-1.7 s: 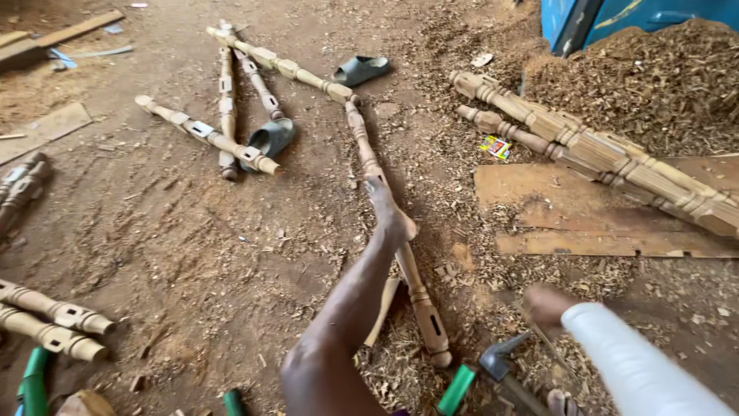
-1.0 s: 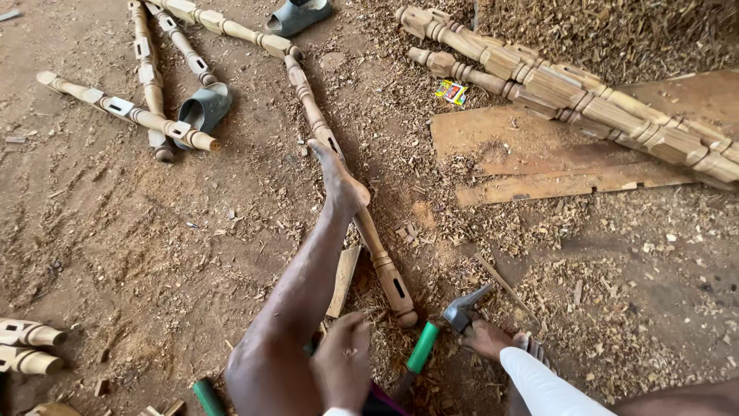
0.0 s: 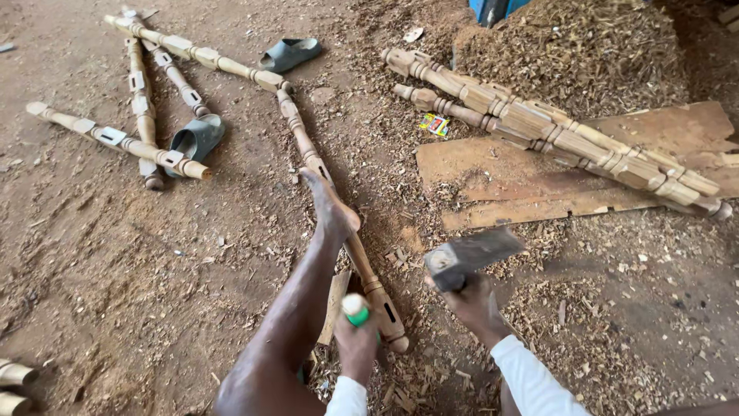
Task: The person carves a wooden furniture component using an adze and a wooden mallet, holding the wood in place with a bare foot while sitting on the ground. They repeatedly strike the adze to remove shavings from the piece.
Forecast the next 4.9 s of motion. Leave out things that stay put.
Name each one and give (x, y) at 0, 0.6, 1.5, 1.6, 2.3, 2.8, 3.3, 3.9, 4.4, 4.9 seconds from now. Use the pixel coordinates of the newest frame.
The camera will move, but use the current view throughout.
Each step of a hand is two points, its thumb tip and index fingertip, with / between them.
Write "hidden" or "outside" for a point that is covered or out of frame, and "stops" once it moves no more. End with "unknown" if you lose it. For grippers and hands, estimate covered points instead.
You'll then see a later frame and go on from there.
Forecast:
steel adze with a long handle: (464, 263) (491, 305) (465, 316) (466, 317) (466, 315) (467, 319) (465, 321) (448, 288) (450, 303) (446, 318)
chisel with a bright green handle: (361, 322) (344, 291) (361, 305) (361, 304) (383, 307) (365, 307) (370, 304) (376, 316) stops
left hand: (353, 268)/(343, 255) (357, 274)/(338, 274) (382, 291)/(373, 290) (382, 290)/(372, 289) (404, 300)/(395, 299) (386, 297)/(377, 299) (392, 294)/(385, 296) (404, 309)/(401, 296) (412, 307)/(408, 294) (408, 310)/(407, 303)
right hand: (441, 290)/(442, 285) (452, 298)/(451, 292) (417, 316)/(415, 311) (417, 316)/(415, 310) (418, 318)/(413, 308) (414, 319)/(413, 315) (418, 320)/(406, 312) (431, 300)/(405, 291) (477, 291)/(434, 289) (445, 306)/(449, 296)

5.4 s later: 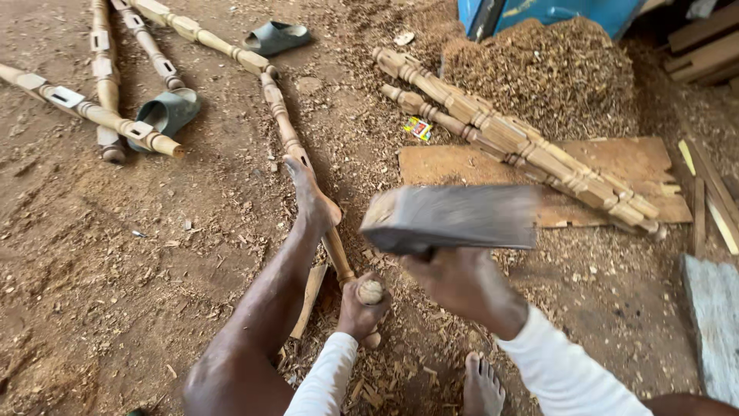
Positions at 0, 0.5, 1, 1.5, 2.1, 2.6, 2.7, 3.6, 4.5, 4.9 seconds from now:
steel adze with a long handle: (445, 220) (415, 284) (431, 262) (460, 209) (412, 264) (407, 295) (405, 294) (440, 294) (463, 305) (461, 308)
chisel with a bright green handle: (368, 296) (371, 294) (373, 292) (366, 290) (368, 291) (364, 285) (363, 283) (357, 272) (362, 296) (337, 283)
left hand: (389, 293)/(385, 289) (392, 290)/(389, 286) (393, 289)/(389, 287) (387, 290)/(383, 285) (388, 292)/(384, 284) (390, 293)/(388, 283) (385, 292)/(382, 284) (371, 259)/(366, 260) (382, 283)/(377, 283) (347, 262)/(344, 265)
right hand: (425, 253)/(418, 247) (413, 301)/(401, 288) (403, 272)/(401, 273) (422, 232)/(413, 221) (403, 280)/(400, 276) (404, 304)/(401, 300) (404, 303)/(394, 298) (396, 305)/(397, 299) (416, 300)/(418, 300) (419, 312)/(419, 298)

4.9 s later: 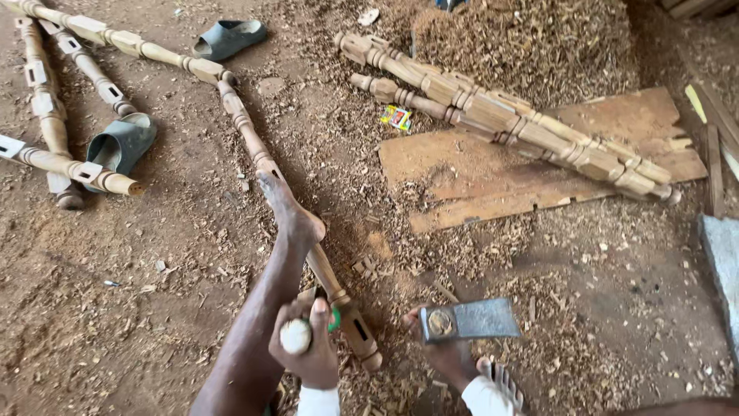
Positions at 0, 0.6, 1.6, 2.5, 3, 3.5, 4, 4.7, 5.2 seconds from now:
steel adze with a long handle: (462, 321) (472, 318) (481, 320) (475, 316) (459, 314) (387, 301) (371, 274) (371, 290) (401, 292)
chisel with a bright green handle: (316, 327) (338, 305) (319, 293) (321, 281) (332, 284) hidden hidden hidden hidden
left hand: (325, 302)/(323, 305) (353, 292)/(337, 284) (337, 274)/(331, 281) (337, 266)/(329, 267) (349, 267)/(343, 273) (358, 282)/(351, 274) (366, 295)/(358, 275) (362, 297)/(361, 280) (375, 291)/(367, 277)
right hand: (418, 332)/(416, 315) (417, 323)/(419, 315) (422, 322)/(421, 319) (423, 319)/(417, 308) (406, 314)/(407, 311) (376, 298)/(366, 281) (384, 304)/(373, 290) (391, 311)/(385, 303) (386, 287)/(384, 280)

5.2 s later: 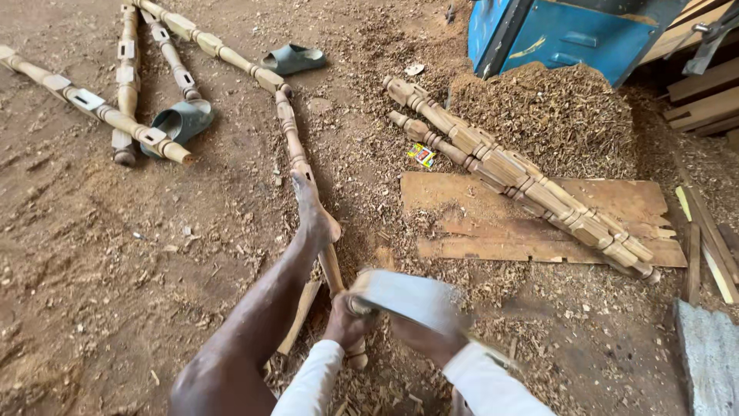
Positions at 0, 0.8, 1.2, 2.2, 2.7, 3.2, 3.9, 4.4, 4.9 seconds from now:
steel adze with a long handle: (406, 303) (386, 308) (449, 347) (467, 337) (454, 314) (450, 329) (437, 334) (468, 328) (467, 325)
chisel with a dark green handle and flattened wooden end: hidden hidden hidden hidden outside (232, 386) (211, 332) (353, 293) (355, 298)
left hand: (376, 309)/(370, 295) (377, 318)/(365, 299) (381, 318)/(371, 318) (379, 335)/(367, 321) (181, 382)/(182, 385) (224, 390)/(228, 396) (231, 328)/(225, 305) (366, 305)/(359, 285) (379, 295)/(367, 297)
right hand: (395, 296)/(393, 291) (389, 325)/(389, 317) (400, 338)/(400, 336) (421, 328)/(421, 323) (422, 311)/(422, 313) (409, 326)/(405, 320) (392, 328)/(393, 324) (421, 318)/(420, 315) (420, 317)/(419, 313)

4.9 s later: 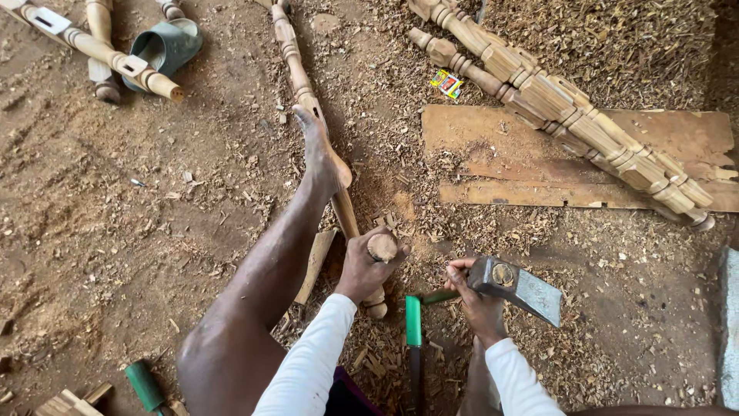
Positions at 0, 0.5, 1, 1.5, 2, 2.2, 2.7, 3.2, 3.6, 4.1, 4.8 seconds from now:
steel adze with a long handle: (506, 285) (504, 285) (504, 285) (506, 288) (504, 289) (504, 289) (503, 290) (520, 283) (438, 263) (433, 258) (432, 269)
chisel with a dark green handle and flattened wooden end: (380, 251) (380, 251) (381, 251) (386, 255) (395, 261) (391, 253) (391, 258) (390, 258) (377, 253) (373, 252) (378, 269)
left hand: (409, 250)/(394, 250) (408, 251)/(401, 246) (409, 252)/(399, 243) (411, 260)/(399, 240) (417, 271)/(409, 245) (414, 265)/(399, 235) (415, 270)/(404, 239) (410, 273)/(397, 237) (403, 266)/(400, 247) (403, 268)/(400, 251) (399, 277)/(392, 250)
right hand: (452, 272)/(451, 268) (451, 272)/(451, 266) (451, 272)/(451, 266) (451, 273)/(451, 269) (449, 276)/(450, 271) (449, 275)/(450, 271) (448, 276)/(449, 273) (446, 264)/(445, 253) (417, 261)/(413, 256) (422, 266)/(412, 260) (417, 269)/(405, 262)

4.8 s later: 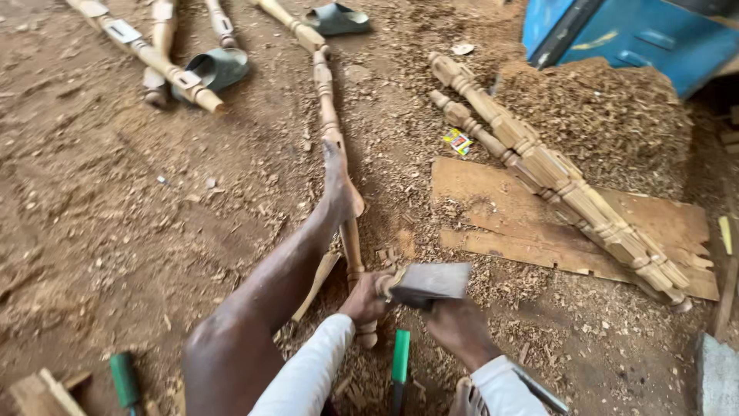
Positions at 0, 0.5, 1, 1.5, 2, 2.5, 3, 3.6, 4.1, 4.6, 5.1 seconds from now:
steel adze with a long handle: (436, 291) (439, 295) (499, 318) (505, 321) (505, 322) (507, 277) (493, 235) (485, 266) (544, 271) (568, 268) (480, 318)
chisel with a dark green handle and flattened wooden end: (383, 287) (385, 287) (392, 266) (398, 268) (397, 268) (394, 272) (394, 276) (391, 283) (388, 284) (386, 287) (374, 258)
left hand: (403, 296)/(398, 271) (406, 297)/(399, 269) (420, 271)/(407, 270) (420, 273)/(412, 258) (418, 277)/(406, 254) (414, 280)/(399, 254) (411, 284)/(392, 259) (406, 293)/(395, 263) (409, 290)/(399, 277) (405, 297)/(396, 274) (399, 264)/(395, 261)
right hand: (422, 289)/(412, 282) (418, 293)/(422, 295) (450, 300)/(449, 296) (452, 300)/(451, 301) (454, 299)/(453, 300) (448, 265)/(448, 256) (446, 244)/(447, 241) (438, 260)/(442, 259) (465, 250)/(459, 233) (456, 260)/(453, 253) (427, 309)/(428, 301)

